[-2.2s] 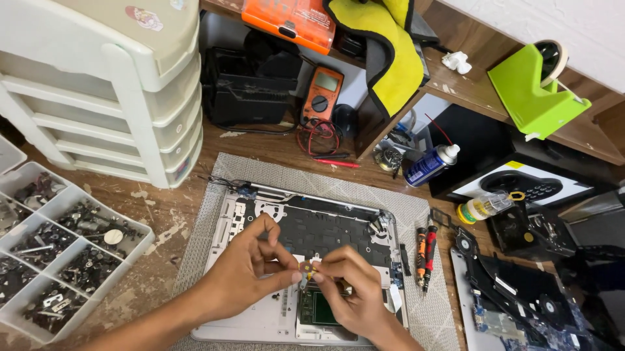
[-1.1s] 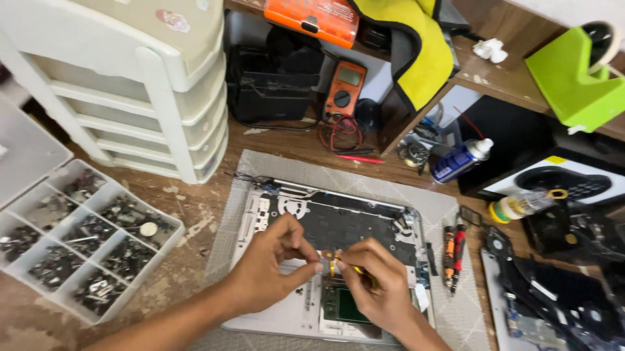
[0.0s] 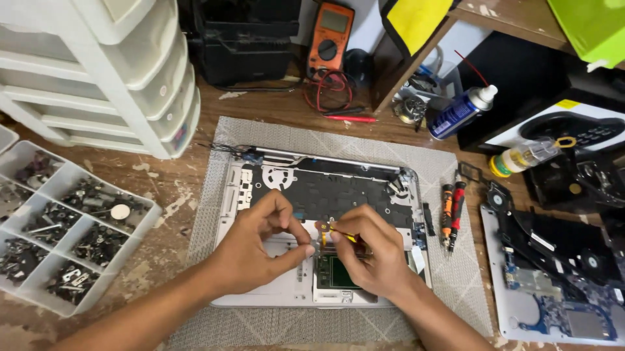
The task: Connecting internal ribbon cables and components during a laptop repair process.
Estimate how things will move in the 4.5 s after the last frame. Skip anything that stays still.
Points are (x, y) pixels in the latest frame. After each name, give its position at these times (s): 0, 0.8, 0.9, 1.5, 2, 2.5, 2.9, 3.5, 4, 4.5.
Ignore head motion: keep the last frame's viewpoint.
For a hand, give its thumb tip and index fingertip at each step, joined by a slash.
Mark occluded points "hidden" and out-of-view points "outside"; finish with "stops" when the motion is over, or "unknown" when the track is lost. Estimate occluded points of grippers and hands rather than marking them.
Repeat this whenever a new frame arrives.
small yellow-handled blade tool: (344, 235) (341, 236) (343, 232) (342, 240) (336, 240) (336, 236) (336, 236) (334, 237) stops
thin ribbon cable with blue tip: (316, 248) (314, 242) (315, 244) (314, 241) (311, 239) (311, 238) (309, 234) (310, 236) (308, 232) (311, 237)
left hand: (311, 249)/(285, 229) (311, 244)/(284, 228) (311, 247)/(284, 229) (308, 241)/(282, 228) (309, 240)/(285, 230) (307, 239)/(281, 226) (304, 234)/(282, 221) (301, 239)/(306, 207) (304, 238)/(312, 220) (310, 248)/(313, 214)
right hand: (332, 234)/(335, 234) (330, 235)/(328, 236) (332, 229)/(334, 231) (330, 238)/(332, 241) (324, 240)/(324, 242) (324, 238)/(324, 237) (324, 238)/(324, 236) (324, 232)/(318, 237) (323, 234)/(321, 242) (321, 233)/(315, 235)

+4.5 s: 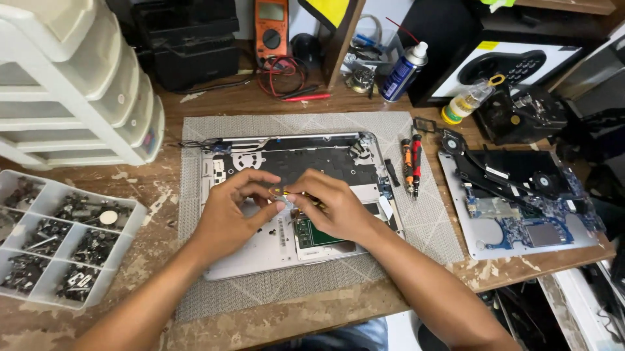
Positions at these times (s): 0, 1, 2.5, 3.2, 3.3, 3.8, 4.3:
small yellow-handled blade tool: (299, 197) (306, 199) (313, 198) (308, 199) (310, 191) (316, 189) (313, 197)
left hand: (282, 209)/(280, 180) (282, 210)/(269, 185) (279, 216)/(265, 188) (280, 210)/(275, 185) (279, 208)/(273, 184) (276, 203)/(267, 172) (279, 206)/(275, 186)
right hand: (289, 194)/(284, 195) (289, 193)/(285, 197) (297, 196)/(295, 198) (296, 196)/(288, 199) (300, 189)/(293, 191) (310, 185)/(306, 186) (299, 195)/(293, 195)

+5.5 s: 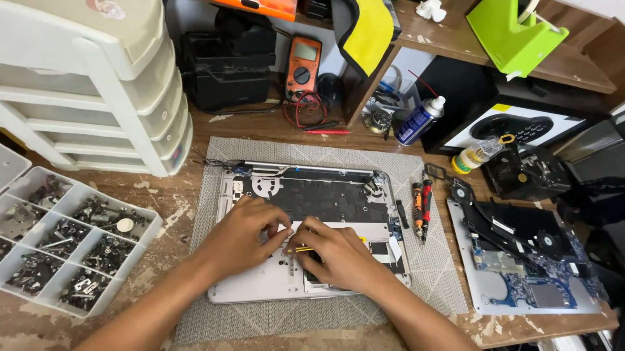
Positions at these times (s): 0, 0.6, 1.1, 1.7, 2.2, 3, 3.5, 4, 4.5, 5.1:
small yellow-handled blade tool: (312, 248) (328, 239) (329, 231) (324, 231) (327, 234) (330, 222) (329, 218) (317, 234) (324, 228) (322, 235)
thin ribbon cable with blue tip: (291, 236) (304, 237) (300, 235) (305, 235) (305, 242) (302, 239) (302, 238) (302, 233) (302, 238) (305, 247)
left hand: (287, 237)/(290, 230) (303, 243)/(305, 234) (298, 232)/(297, 229) (301, 242)/(303, 225) (304, 244)/(294, 223) (298, 241)/(291, 221) (300, 241)/(290, 224) (299, 236)/(293, 224) (299, 239)/(278, 223) (304, 252)/(282, 234)
right hand: (301, 255)/(291, 249) (308, 238)/(308, 236) (308, 233)/(311, 225) (311, 229)/(310, 230) (314, 231)/(313, 233) (324, 218)/(323, 221) (325, 219)/(327, 220) (317, 235)/(314, 236) (323, 230)/(322, 233) (317, 236)/(314, 236)

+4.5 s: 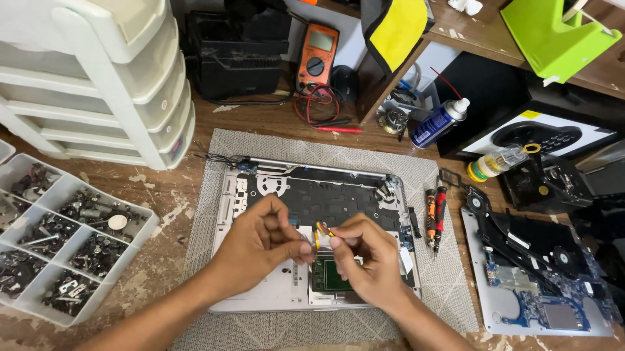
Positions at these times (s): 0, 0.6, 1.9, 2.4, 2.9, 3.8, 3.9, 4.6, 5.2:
small yellow-handled blade tool: (336, 238) (334, 245) (338, 253) (334, 252) (330, 251) (343, 247) (337, 256) (335, 252) (350, 234)
left hand: (308, 248)/(286, 229) (313, 263)/(290, 242) (305, 245)/(286, 231) (305, 243)/(284, 227) (308, 247)/(287, 233) (310, 251)/(290, 233) (311, 254)/(293, 236) (307, 248)/(291, 226) (306, 241)/(290, 220)
right hand: (335, 240)/(333, 243) (328, 246)/(325, 246) (324, 248)/(324, 250) (321, 246)/(322, 247) (321, 251)/(321, 253) (332, 244)/(334, 248) (328, 251)/(327, 254) (324, 251)/(327, 254) (341, 231)/(345, 238)

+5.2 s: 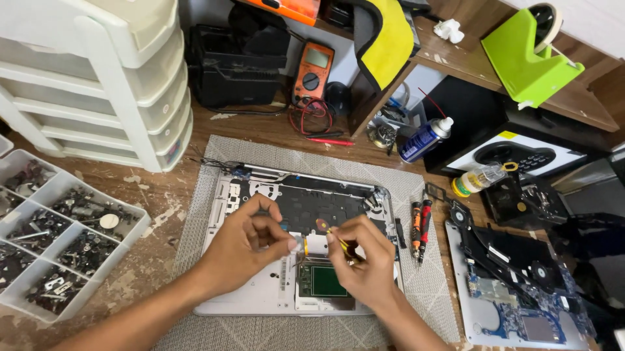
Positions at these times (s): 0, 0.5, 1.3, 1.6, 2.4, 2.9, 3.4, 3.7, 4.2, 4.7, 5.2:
small yellow-handled blade tool: (339, 240) (331, 246) (313, 273) (314, 275) (324, 254) (326, 252) (327, 251) (325, 253) (319, 265) (336, 243) (326, 251)
thin ribbon cable with blue tip: (298, 245) (299, 249) (300, 260) (302, 263) (306, 256) (301, 246) (301, 246) (302, 247) (297, 257) (299, 254) (300, 242)
left hand: (296, 246)/(281, 225) (295, 250)/(289, 245) (298, 262)/(300, 253) (299, 266)/(307, 259) (303, 263)/(300, 223) (297, 251)/(289, 208) (299, 248)/(289, 210) (298, 249)/(293, 216) (290, 264)/(296, 222) (292, 257)/(293, 211) (296, 246)/(302, 228)
right hand: (330, 237)/(334, 243) (331, 244)/(334, 249) (309, 264)/(319, 273) (307, 266)/(319, 274) (314, 250)/(314, 256) (315, 252)/(318, 255) (315, 251)/(320, 253) (309, 253)/(315, 255) (299, 263)/(305, 264) (327, 244)/(328, 242) (314, 249)/(317, 250)

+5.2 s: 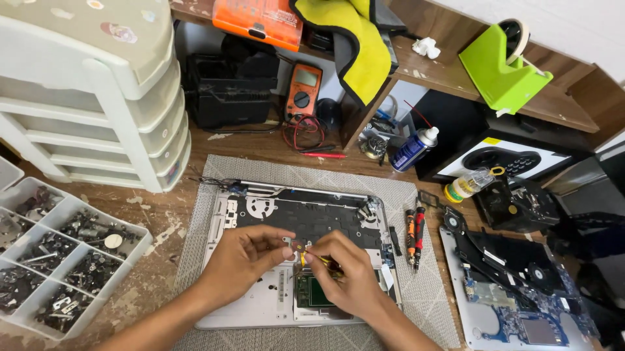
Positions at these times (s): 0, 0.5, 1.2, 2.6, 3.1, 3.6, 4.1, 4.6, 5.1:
small yellow-handled blade tool: (319, 258) (317, 278) (312, 260) (320, 268) (321, 264) (333, 244) (334, 246) (336, 239) (380, 205)
thin ribbon cable with blue tip: (295, 252) (296, 264) (297, 260) (296, 258) (294, 253) (295, 256) (296, 254) (296, 258) (288, 246)
left hand: (291, 256)/(296, 238) (296, 266)/(297, 259) (298, 263)/(307, 253) (293, 256)/(303, 259) (291, 252)/(296, 252) (292, 252)/(293, 257) (289, 253)/(289, 256) (288, 256)/(274, 265) (285, 249)/(281, 244)
right hand: (308, 258)/(310, 258) (308, 267)/(311, 271) (305, 258)/(305, 262) (307, 270)/(313, 272) (308, 262)/(314, 267) (324, 242)/(329, 245) (326, 242)/(329, 246) (325, 237)/(329, 240) (384, 207)/(383, 209)

